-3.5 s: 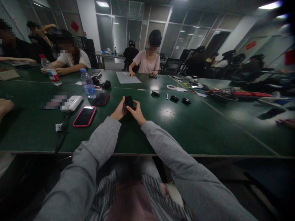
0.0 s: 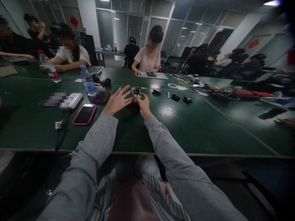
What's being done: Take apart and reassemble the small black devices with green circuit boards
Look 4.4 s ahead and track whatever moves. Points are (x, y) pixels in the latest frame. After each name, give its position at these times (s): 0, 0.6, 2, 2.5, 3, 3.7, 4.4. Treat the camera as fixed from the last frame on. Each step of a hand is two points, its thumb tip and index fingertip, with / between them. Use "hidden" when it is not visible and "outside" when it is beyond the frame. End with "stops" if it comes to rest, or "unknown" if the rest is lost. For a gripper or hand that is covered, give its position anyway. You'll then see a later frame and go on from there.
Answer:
green circuit board: (137, 93) (132, 99) hidden hidden hidden (123, 102) hidden
black plastic device casing: (134, 109) (134, 109) hidden hidden hidden (127, 104) (134, 103)
left hand: (121, 86)/(128, 86) (114, 95)/(115, 94) (115, 96)/(116, 95) (115, 96)/(116, 95) (119, 97)/(120, 97) (124, 96)/(127, 99) (129, 97)/(134, 99)
right hand: (134, 94)/(140, 92) (132, 104)/(135, 96) unknown

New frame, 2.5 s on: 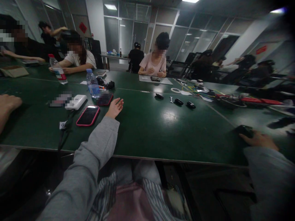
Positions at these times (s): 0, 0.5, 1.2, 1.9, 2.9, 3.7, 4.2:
black plastic device casing: hidden hidden (129, 108) (135, 108) (132, 108) (137, 105) (139, 107)
left hand: (119, 99)/(119, 98) (122, 101)/(123, 100) (127, 99)/(130, 102) (132, 100)/(137, 102) (126, 99)/(137, 104) (120, 97)/(130, 99) (120, 97)/(129, 98)

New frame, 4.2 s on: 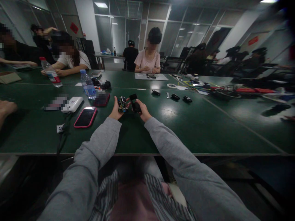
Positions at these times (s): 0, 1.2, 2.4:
green circuit board: (123, 104) (117, 101) (136, 95)
black plastic device casing: (135, 104) (129, 109) (131, 112)
left hand: (116, 96)/(125, 96) (111, 93)/(119, 91) (121, 87)/(127, 84)
right hand: (136, 99)/(135, 102) (131, 106)/(129, 108) (131, 95)/(136, 90)

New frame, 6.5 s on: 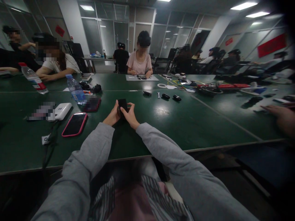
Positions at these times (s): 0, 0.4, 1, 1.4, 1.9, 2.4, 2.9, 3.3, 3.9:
green circuit board: hidden hidden (110, 108) (108, 107) (108, 106) (107, 104) (118, 103) (120, 102) (127, 100)
black plastic device casing: (123, 106) (119, 108) (122, 109) (124, 110) (123, 112) (129, 113) stops
right hand: (121, 108)/(127, 105) (118, 111)/(121, 105) unknown

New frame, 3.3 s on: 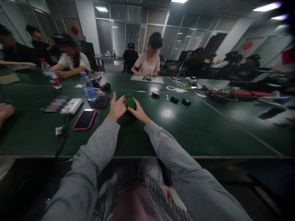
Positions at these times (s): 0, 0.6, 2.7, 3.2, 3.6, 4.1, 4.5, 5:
green circuit board: (130, 101) (136, 100) hidden hidden (122, 105) (126, 107) (130, 108) (129, 109)
black plastic device casing: (139, 113) (139, 113) hidden hidden (125, 109) (130, 108) (131, 112) (131, 112)
left hand: (115, 92)/(128, 93) (111, 94)/(117, 92) (110, 97)/(116, 96) (117, 98)/(121, 98) unknown
right hand: (127, 109)/(131, 97) (133, 103)/(136, 99) unknown

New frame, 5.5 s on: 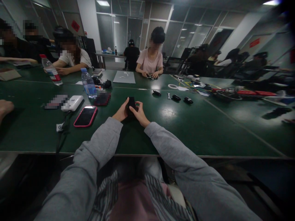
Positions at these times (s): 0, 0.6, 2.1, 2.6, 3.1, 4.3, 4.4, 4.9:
green circuit board: hidden hidden (124, 104) (118, 102) (118, 101) (131, 96) (133, 95) (131, 98)
black plastic device casing: (132, 104) (130, 104) (137, 101) (133, 108) (133, 111) stops
left hand: (129, 97)/(136, 102) (124, 95)/(133, 100) (118, 94)/(127, 96) (110, 94)/(120, 94) (111, 93)/(120, 92) (126, 91)/(125, 88) (129, 94)/(124, 88) (131, 96)/(127, 89)
right hand: (130, 107)/(135, 103) (129, 108)/(134, 102) (141, 100)/(141, 99) (138, 105)/(136, 106) (140, 103)/(138, 103) (136, 98)/(135, 95) (138, 97)/(137, 96) (135, 99)/(136, 99)

